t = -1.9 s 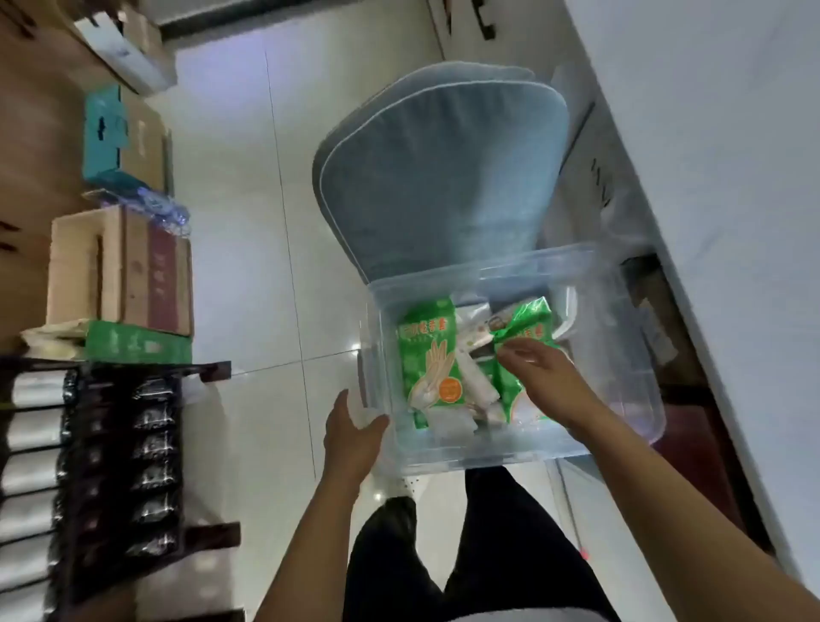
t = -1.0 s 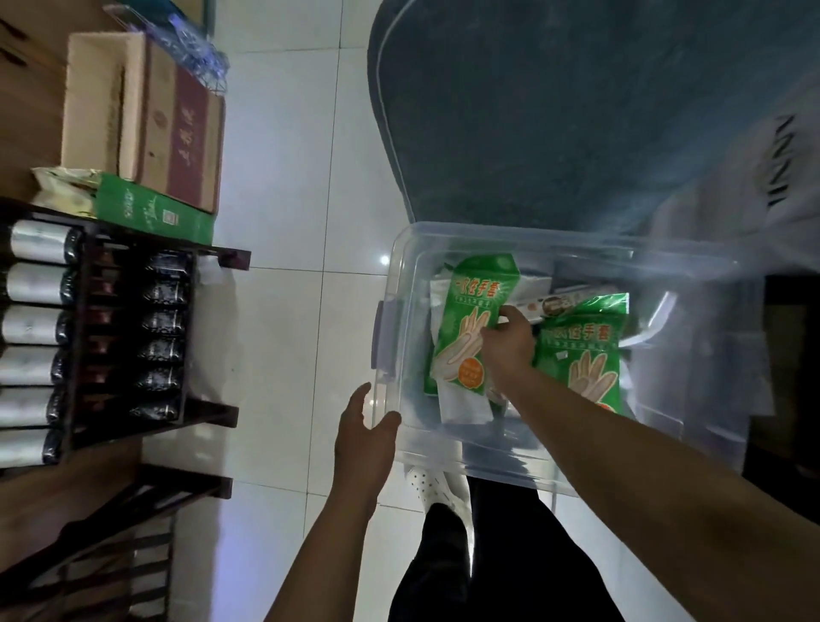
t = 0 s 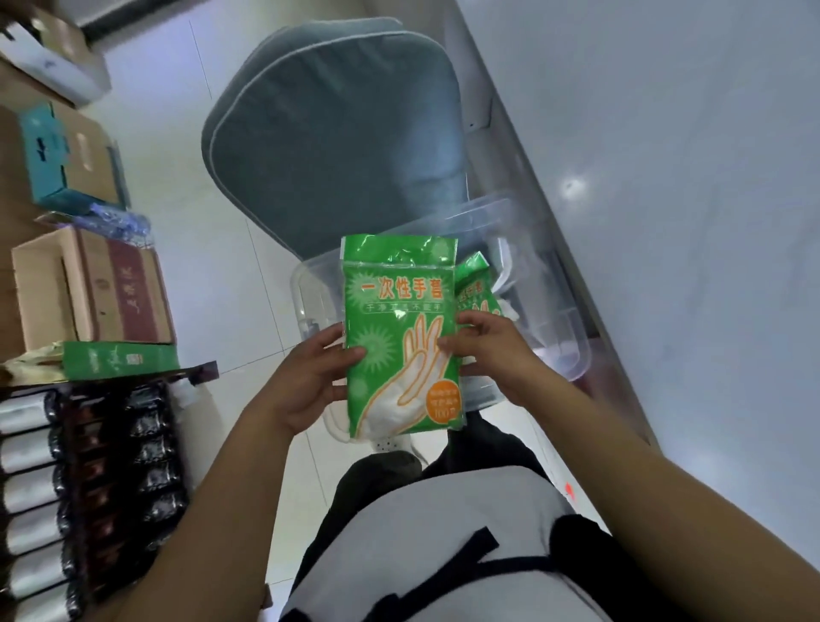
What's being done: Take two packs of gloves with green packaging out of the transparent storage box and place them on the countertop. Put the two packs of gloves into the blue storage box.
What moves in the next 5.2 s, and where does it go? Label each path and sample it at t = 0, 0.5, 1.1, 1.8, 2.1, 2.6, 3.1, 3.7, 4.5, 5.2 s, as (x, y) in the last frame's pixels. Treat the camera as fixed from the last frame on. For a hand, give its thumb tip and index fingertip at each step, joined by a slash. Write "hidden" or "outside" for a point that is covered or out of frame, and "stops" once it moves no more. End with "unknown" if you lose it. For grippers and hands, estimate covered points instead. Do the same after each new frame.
green pack of disposable gloves: (401, 336) (356, 354) (332, 370) (315, 418) (387, 495) (611, 568) outside outside outside outside
green pack of disposable gloves: (475, 290) (469, 315) (461, 310) (526, 446) outside outside outside hidden hidden hidden
left hand: (368, 354)/(373, 329) (347, 372)/(342, 353) (322, 395)/(319, 371) (320, 414)/(319, 378) (393, 454)/(402, 416) (538, 499)/(544, 438) outside outside outside/(817, 392) outside
right hand: (439, 346)/(440, 329) (471, 331)/(504, 308) (475, 322)/(477, 307) (549, 484)/(544, 469) outside outside outside outside (799, 425)/outside outside

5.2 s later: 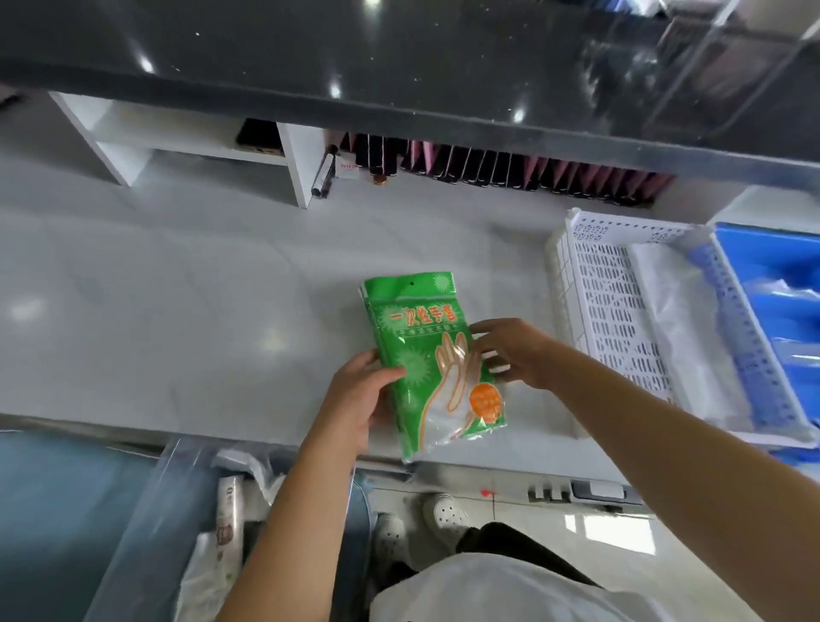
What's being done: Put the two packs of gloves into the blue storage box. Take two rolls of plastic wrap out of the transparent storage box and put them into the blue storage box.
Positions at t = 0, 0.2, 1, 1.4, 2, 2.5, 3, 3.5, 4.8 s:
green pack of disposable gloves: (433, 363) (458, 359) outside outside outside outside outside outside hidden
left hand: (405, 374)/(403, 352) (424, 376)/(416, 338) outside (791, 326)/(750, 292) (760, 340)/(748, 303) (756, 340)/(739, 303) (753, 339)/(738, 303) (793, 383)/(747, 328) outside
right hand: (473, 355)/(462, 336) (501, 356)/(492, 332) outside outside outside/(810, 241) outside/(808, 210) (784, 271)/(776, 234) outside/(811, 312) outside/(199, 609)

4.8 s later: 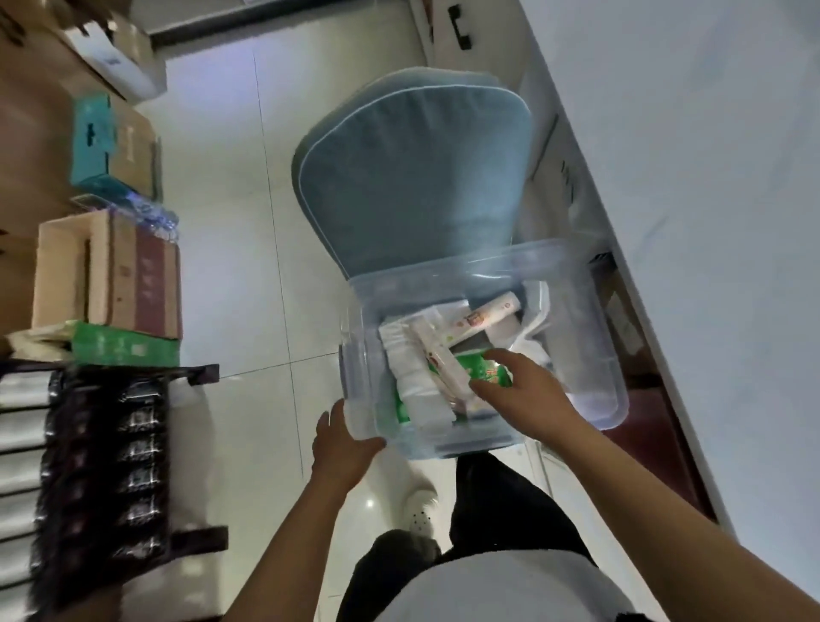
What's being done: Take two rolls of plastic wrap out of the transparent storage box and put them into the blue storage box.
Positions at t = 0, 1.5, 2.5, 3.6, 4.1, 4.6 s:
roll of plastic wrap with printed label: (442, 359) (424, 360) (400, 370) (489, 571) outside outside
roll of plastic wrap with printed label: (482, 318) (482, 318) (483, 329) outside outside hidden
left hand: (389, 443)/(344, 401) (419, 349)/(416, 340) (390, 357)/(381, 350) (491, 611)/(515, 559) outside unknown
right hand: (472, 385)/(481, 356) (444, 390)/(427, 389) (473, 339)/(456, 322) outside unknown

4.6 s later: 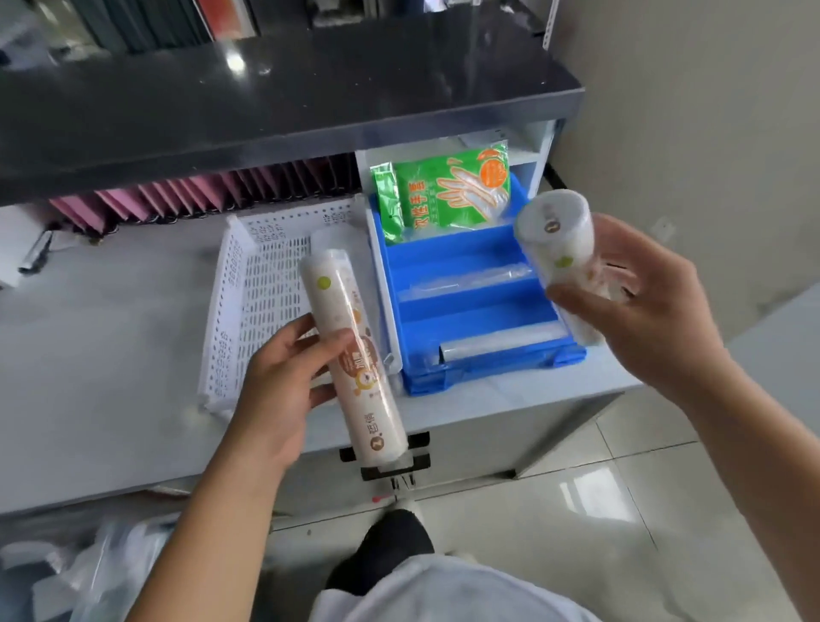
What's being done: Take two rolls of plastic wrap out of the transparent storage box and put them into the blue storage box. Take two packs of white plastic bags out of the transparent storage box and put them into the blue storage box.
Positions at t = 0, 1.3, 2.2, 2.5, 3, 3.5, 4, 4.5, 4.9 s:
roll of plastic wrap with printed label: (355, 358) (424, 306) (484, 325) (479, 330) (481, 312) (481, 312) hidden hidden hidden
roll of plastic wrap with printed label: (570, 267) (496, 329) (491, 310) (491, 310) (491, 310) hidden hidden hidden hidden
left hand: (344, 337)/(342, 313) (443, 268)/(443, 242) (532, 324)/(535, 296) (535, 324)/(530, 295) (485, 346)/(448, 288) outside outside outside outside
right hand: (550, 293)/(562, 226) (541, 299)/(537, 283) (601, 331)/(587, 305) (596, 324)/(580, 303) (574, 367)/(555, 336) outside outside outside outside/(86, 619)

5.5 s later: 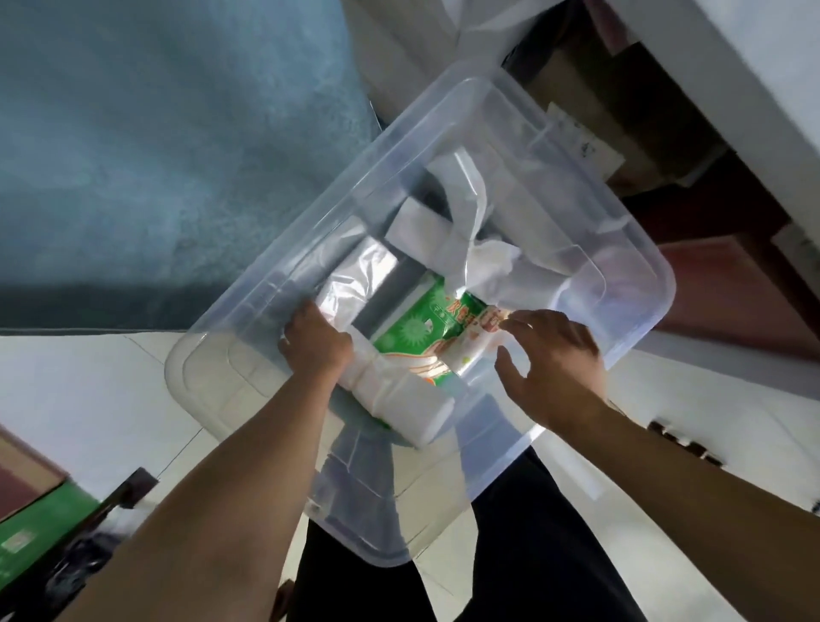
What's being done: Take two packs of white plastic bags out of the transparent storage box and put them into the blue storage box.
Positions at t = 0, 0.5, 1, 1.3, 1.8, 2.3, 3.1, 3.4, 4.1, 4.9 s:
banded pack of white plastic bags: (352, 285) (379, 294) (498, 382) (567, 413) (591, 418) (651, 445) outside outside outside outside
banded pack of white plastic bags: (466, 218) (466, 218) (466, 218) (466, 218) (471, 207) (514, 297) outside outside hidden hidden
left hand: (338, 336)/(307, 303) (344, 330)/(352, 327) (484, 431)/(472, 374) (469, 356)/(476, 346) (489, 225)/(457, 227) (511, 329)/(516, 308) outside outside outside outside
right hand: (504, 345)/(506, 323) (508, 350)/(508, 329) (519, 399)/(503, 376) (591, 429)/(587, 398) (614, 436)/(620, 417) (695, 479)/(703, 456) outside unknown

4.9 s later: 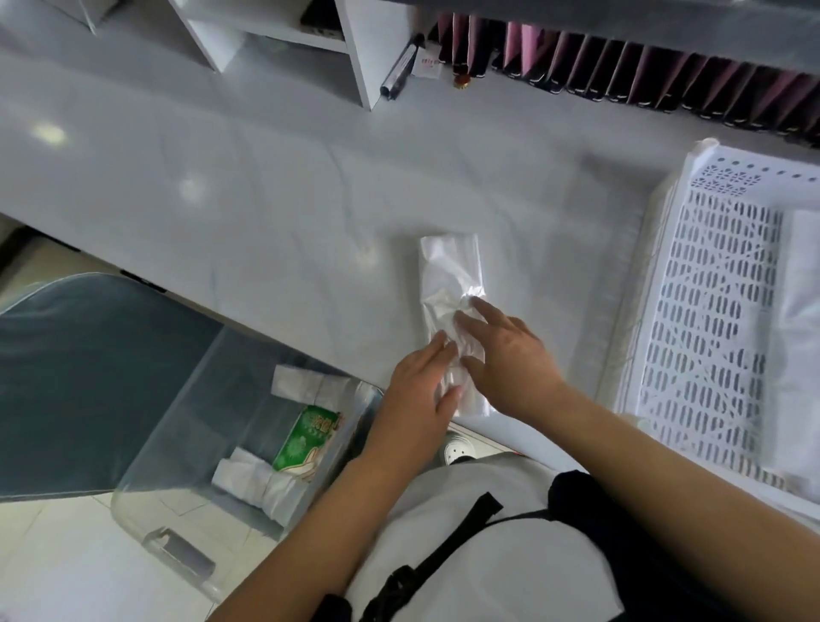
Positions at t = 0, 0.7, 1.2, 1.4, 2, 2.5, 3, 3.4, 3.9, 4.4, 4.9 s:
banded pack of white plastic bags: (455, 321) (447, 363) (490, 582) outside hidden hidden outside outside outside outside outside
left hand: (457, 385)/(455, 341) (431, 359)/(438, 331) (478, 560)/(490, 482) outside/(566, 618) outside unknown
right hand: (462, 355)/(453, 310) (464, 352)/(470, 329) outside/(520, 566) outside outside unknown

